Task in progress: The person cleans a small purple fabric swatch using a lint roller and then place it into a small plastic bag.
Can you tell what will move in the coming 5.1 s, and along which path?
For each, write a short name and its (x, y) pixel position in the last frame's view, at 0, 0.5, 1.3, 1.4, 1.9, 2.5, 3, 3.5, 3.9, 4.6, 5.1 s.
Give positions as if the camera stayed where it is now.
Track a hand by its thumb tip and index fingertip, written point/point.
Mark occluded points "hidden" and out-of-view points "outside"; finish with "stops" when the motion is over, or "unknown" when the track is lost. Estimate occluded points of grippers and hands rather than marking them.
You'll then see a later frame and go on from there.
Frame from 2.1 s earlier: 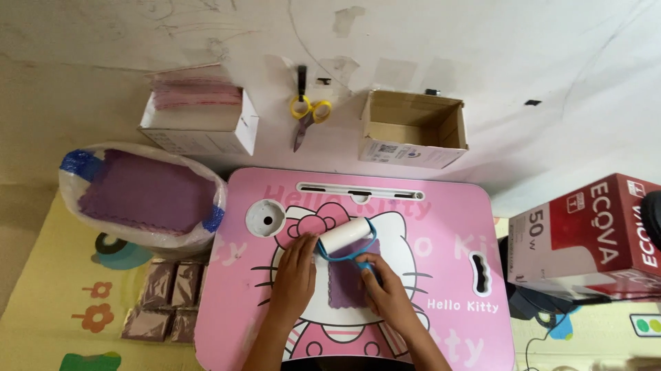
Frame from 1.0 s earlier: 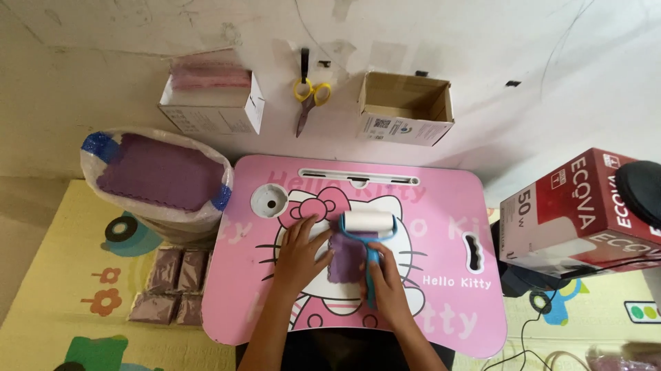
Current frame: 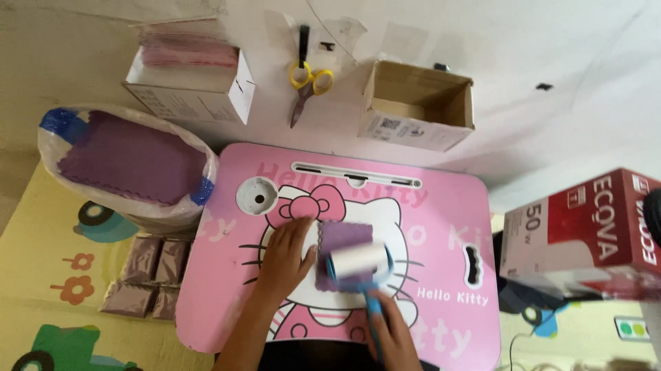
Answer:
lint roller with blue handle: (359, 266) (433, 260) (447, 259) (446, 260) (428, 261) (341, 265) (346, 266) (356, 261) (357, 263) (353, 229) (368, 294)
small purple fabric swatch: (344, 247) (346, 254) (372, 259) (351, 265) (341, 262) stops
left hand: (315, 247)/(311, 217) (365, 260)/(371, 250) (344, 257)/(348, 251) (323, 264)/(323, 258) (305, 275)/(316, 253) (296, 271)/(301, 236) (305, 266)/(311, 240) (312, 273)/(313, 250) (313, 273)/(313, 248) (315, 274)/(316, 250) (310, 272)/(317, 249)
right hand: (375, 315)/(368, 294) (435, 312)/(434, 290) (441, 305)/(443, 285) (439, 307)/(443, 285) (430, 312)/(429, 293) (366, 307)/(353, 292) (366, 314)/(358, 295) (361, 314)/(358, 283) (365, 315)/(359, 289) (361, 274)/(357, 251) (406, 330)/(390, 321)

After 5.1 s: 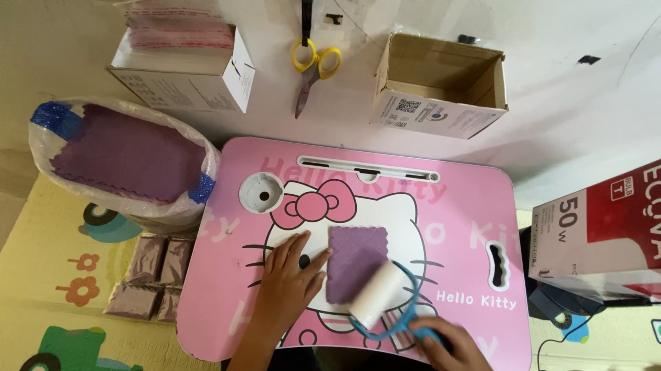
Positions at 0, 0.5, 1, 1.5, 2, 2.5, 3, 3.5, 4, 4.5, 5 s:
lint roller with blue handle: (383, 298) (360, 289) (347, 251) (366, 292) (367, 242) (386, 310) (342, 273) (371, 300) (363, 252) (366, 281) (365, 278)
left hand: (322, 274)/(330, 249) (311, 273)/(333, 251) (301, 270)/(310, 234) (314, 279)/(331, 253) (305, 279)/(320, 247) (309, 278)/(329, 253) (310, 276)/(327, 249) (312, 274)/(330, 253) (308, 272)/(318, 240) (310, 272)/(321, 244) (308, 277)/(327, 249)
right hand: (425, 339)/(407, 328) (400, 323)/(384, 316) (365, 295)/(357, 279) (391, 342)/(382, 327) (371, 293)/(367, 266) (419, 363)/(407, 343) (383, 306)/(364, 295) (387, 357)/(380, 332) (376, 307)/(370, 280) (385, 339)/(376, 314) (385, 335)/(374, 311)

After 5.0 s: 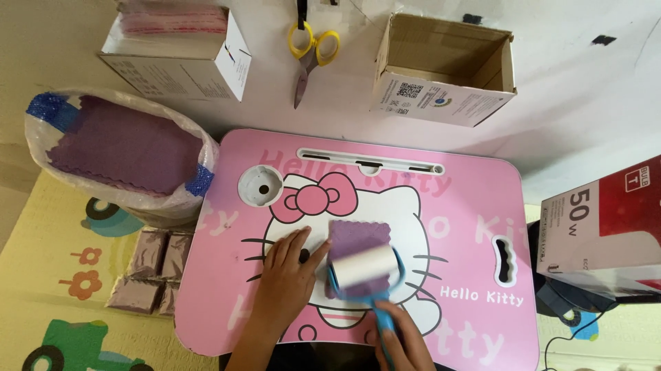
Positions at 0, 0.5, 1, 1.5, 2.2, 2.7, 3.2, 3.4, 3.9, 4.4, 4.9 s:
lint roller with blue handle: (367, 271) (358, 242) (372, 290) (369, 243) (376, 283) (391, 204) (467, 19) (459, 39) (458, 55) stops
left hand: (308, 270)/(327, 241) (306, 267)/(313, 232) (313, 270)/(330, 242) (310, 271)/(325, 245) (312, 271)/(328, 242) (311, 276)/(325, 246) (308, 262)/(328, 240) (322, 246)/(326, 237) (333, 243)/(329, 212) (336, 239)/(335, 228) (339, 238)/(344, 226)
right hand: (386, 329)/(376, 304) (371, 294)/(363, 267) (387, 348)/(381, 324) (369, 298)/(367, 270) (387, 340)/(380, 320) (422, 279)/(423, 241) (566, 68)/outside (550, 29)/(512, 29) (401, 206)/(374, 194) (379, 250)/(379, 216) (387, 245)/(390, 241)

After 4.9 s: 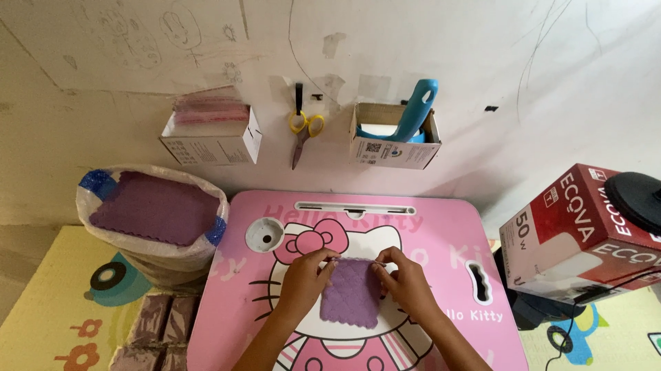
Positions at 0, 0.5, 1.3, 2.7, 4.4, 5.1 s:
lint roller with blue handle: (400, 129) (400, 129) (400, 129) (400, 129) (378, 321) (383, 316)
left hand: (335, 266)/(338, 257) (334, 288)/(337, 279) (325, 312)/(329, 310) (324, 288)/(336, 262) (316, 289)/(331, 264) (314, 289)/(330, 264)
right hand: (374, 269)/(376, 267) (379, 296)/(373, 284) (379, 320)/(372, 312) (369, 325)/(347, 312) (401, 357)/(391, 347) (425, 335)/(409, 325)

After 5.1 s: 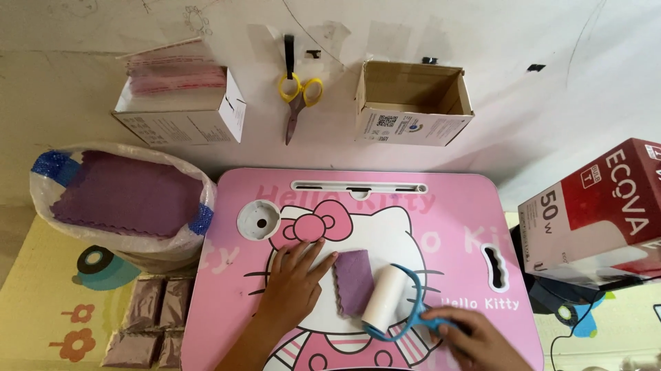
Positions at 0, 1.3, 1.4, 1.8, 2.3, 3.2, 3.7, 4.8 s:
lint roller with blue handle: (391, 301) (384, 300) (384, 306) (369, 253) (376, 285) (353, 275) (377, 284) (373, 277)
right hand: (439, 327)/(421, 315) (427, 342)/(411, 327) (422, 352)/(408, 330) (386, 306)/(379, 278) (398, 341)/(389, 316) (406, 302)/(384, 289) (431, 301)/(408, 292) (427, 297)/(404, 287)

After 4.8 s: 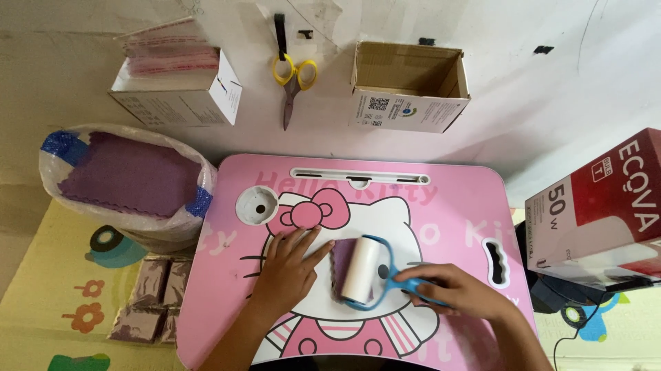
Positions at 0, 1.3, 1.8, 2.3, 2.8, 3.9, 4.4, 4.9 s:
lint roller with blue handle: (368, 271) (365, 244) (388, 309) (444, 269) (443, 265) (415, 284) (335, 263) (373, 302)
left hand: (312, 266)/(331, 239) (308, 268)/(323, 244) (311, 269)/(328, 247) (356, 278)/(376, 265) (356, 267)/(366, 254) (308, 279)/(324, 264) (297, 269)/(311, 249) (296, 268)/(311, 251)
right hand: (418, 292)/(395, 281) (374, 298)/(373, 267) (409, 356)/(408, 330) (457, 336)/(454, 310) (452, 329)/(452, 303) (436, 345)/(429, 323) (367, 310)/(357, 290) (392, 351)/(388, 334)

